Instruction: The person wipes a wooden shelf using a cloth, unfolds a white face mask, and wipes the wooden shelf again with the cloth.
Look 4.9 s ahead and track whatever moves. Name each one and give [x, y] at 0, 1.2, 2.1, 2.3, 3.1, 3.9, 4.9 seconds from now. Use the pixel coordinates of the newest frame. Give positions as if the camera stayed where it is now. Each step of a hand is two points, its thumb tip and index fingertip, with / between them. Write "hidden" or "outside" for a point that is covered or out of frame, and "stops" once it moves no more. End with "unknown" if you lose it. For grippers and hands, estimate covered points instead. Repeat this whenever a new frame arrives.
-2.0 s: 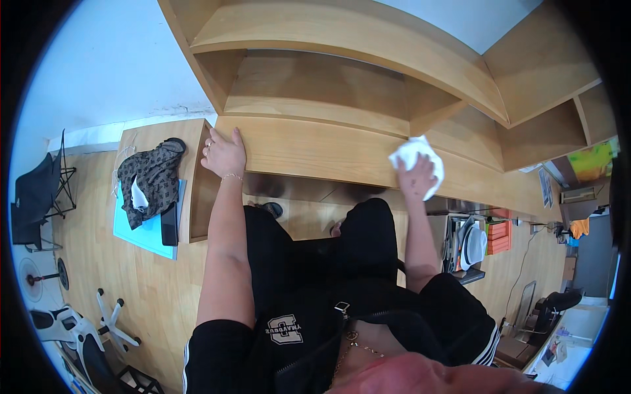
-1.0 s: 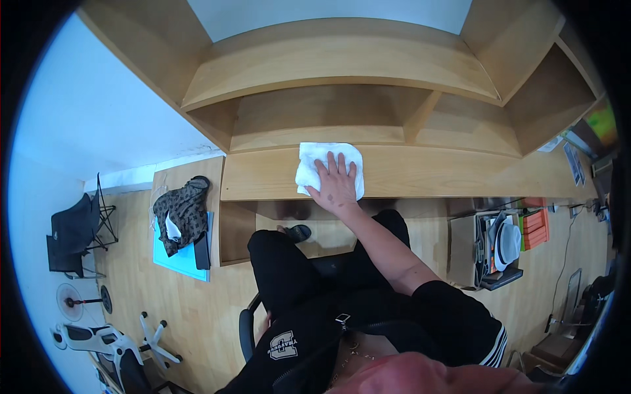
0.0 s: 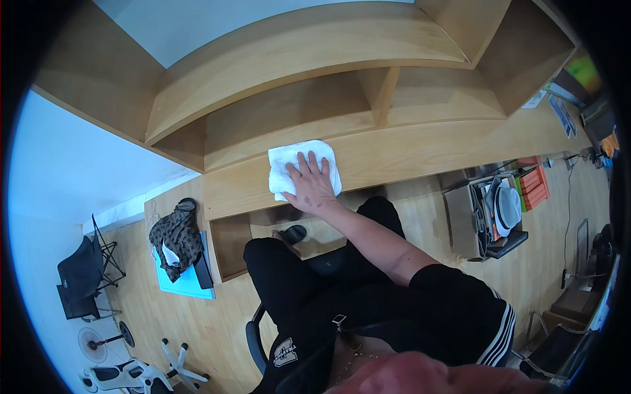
white cleaning cloth: [305, 168] hidden [334, 164] [399, 150] [302, 167] [461, 135] [477, 137]
left hand: [275, 311]/[264, 300] [276, 307]/[264, 299] [230, 180]/[212, 181] [231, 178]/[212, 179] [228, 180]/[210, 180] stops

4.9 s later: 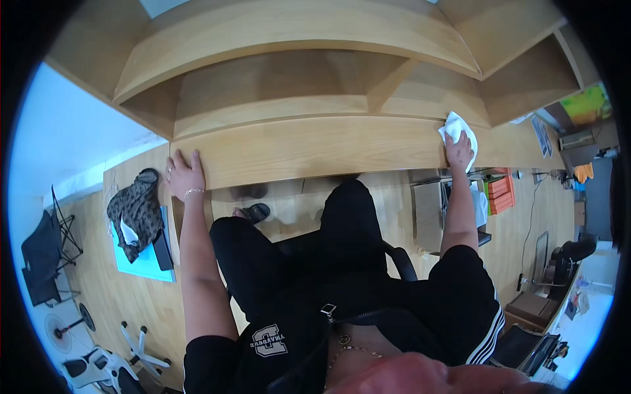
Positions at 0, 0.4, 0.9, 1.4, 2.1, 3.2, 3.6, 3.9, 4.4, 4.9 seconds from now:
white cleaning cloth: [458, 139] [388, 140] [255, 147] [402, 137] [287, 143] [287, 144] [415, 139] [335, 141] [274, 150] [412, 136]
right hand: [444, 135]/[459, 128] [368, 143]/[387, 125] [241, 172]/[242, 142] [386, 147]/[399, 126] [265, 162]/[277, 131] [270, 169]/[271, 136] [389, 140]/[409, 124] [313, 153]/[331, 127] [269, 179]/[258, 147] [389, 138]/[408, 123]

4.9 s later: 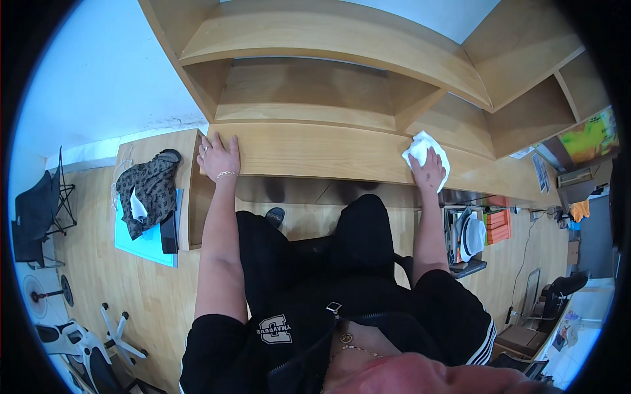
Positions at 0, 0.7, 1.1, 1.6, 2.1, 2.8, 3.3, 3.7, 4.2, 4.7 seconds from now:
white cleaning cloth: [427, 159] [319, 157] [353, 155] [347, 154] [349, 143] [314, 149] [383, 150] stops
left hand: [233, 138]/[213, 133] [233, 139]/[212, 135] [233, 138]/[213, 134] [235, 138]/[214, 133] [233, 138]/[212, 134] [240, 139]/[229, 134] outside outside outside outside
right hand: [407, 158]/[425, 147] [330, 155]/[320, 151] [374, 140]/[356, 137] [343, 153]/[350, 136] [340, 146]/[348, 129] [298, 163]/[298, 139] [362, 153]/[370, 134] stops

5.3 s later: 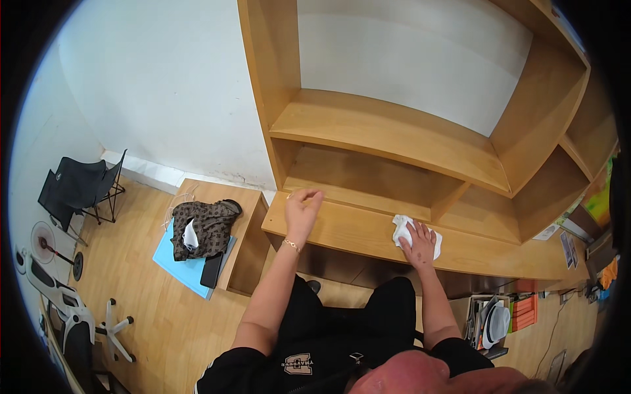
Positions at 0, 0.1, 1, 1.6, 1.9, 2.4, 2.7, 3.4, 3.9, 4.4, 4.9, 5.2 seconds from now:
white cleaning cloth: [415, 236] [415, 236] [419, 239] [371, 236] [364, 229] [460, 253] [395, 242] [433, 238] [476, 255] [396, 233] stops
left hand: [321, 197]/[317, 192] [311, 203]/[302, 197] [299, 210]/[286, 203] stops

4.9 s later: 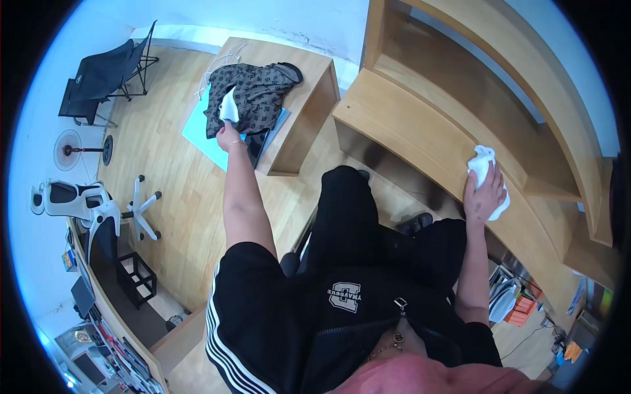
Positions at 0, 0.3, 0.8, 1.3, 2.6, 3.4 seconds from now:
white face mask: [229, 107] [223, 109] [241, 94] [431, 220] [456, 267] [458, 274]
left hand: [227, 122]/[226, 129] [221, 113]/[221, 118] [229, 100]/[230, 104] [394, 229]/[403, 228] [384, 225]/[396, 219] [389, 217]/[387, 229]
right hand: [473, 172]/[492, 161] [472, 171]/[491, 159] [475, 174]/[500, 164] [444, 191]/[419, 172] [467, 219]/[459, 223] [481, 253]/[482, 256]

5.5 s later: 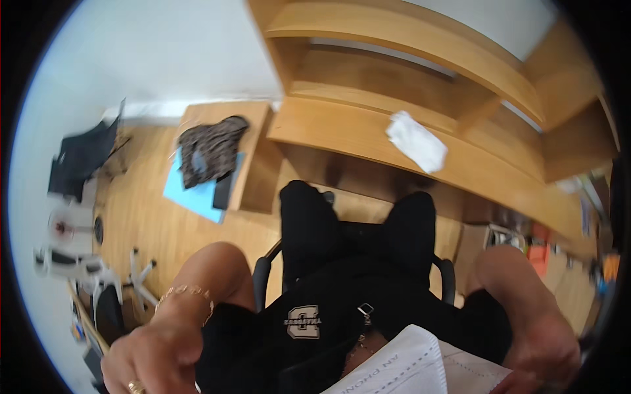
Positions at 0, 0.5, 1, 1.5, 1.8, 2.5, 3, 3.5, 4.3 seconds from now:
white cleaning cloth: [416, 142] [415, 141] [412, 143] [451, 158] [452, 160] [453, 163] [454, 147] [462, 155] [459, 157]
white face mask: [419, 366] [421, 386] [408, 383] [431, 355] [431, 355] [431, 355] hidden hidden hidden
left hand: outside outside outside [380, 315]/[403, 291] [313, 336]/[347, 343] [299, 248]/[297, 255] [439, 237]/[455, 233] [472, 263]/[500, 250] [449, 279]/[473, 244]
right hand: [546, 374]/[566, 364] [407, 142]/[415, 124] [381, 143]/[386, 123] [429, 157]/[434, 140] [434, 156]/[440, 140] [435, 156]/[441, 138] [443, 151]/[448, 134] stops

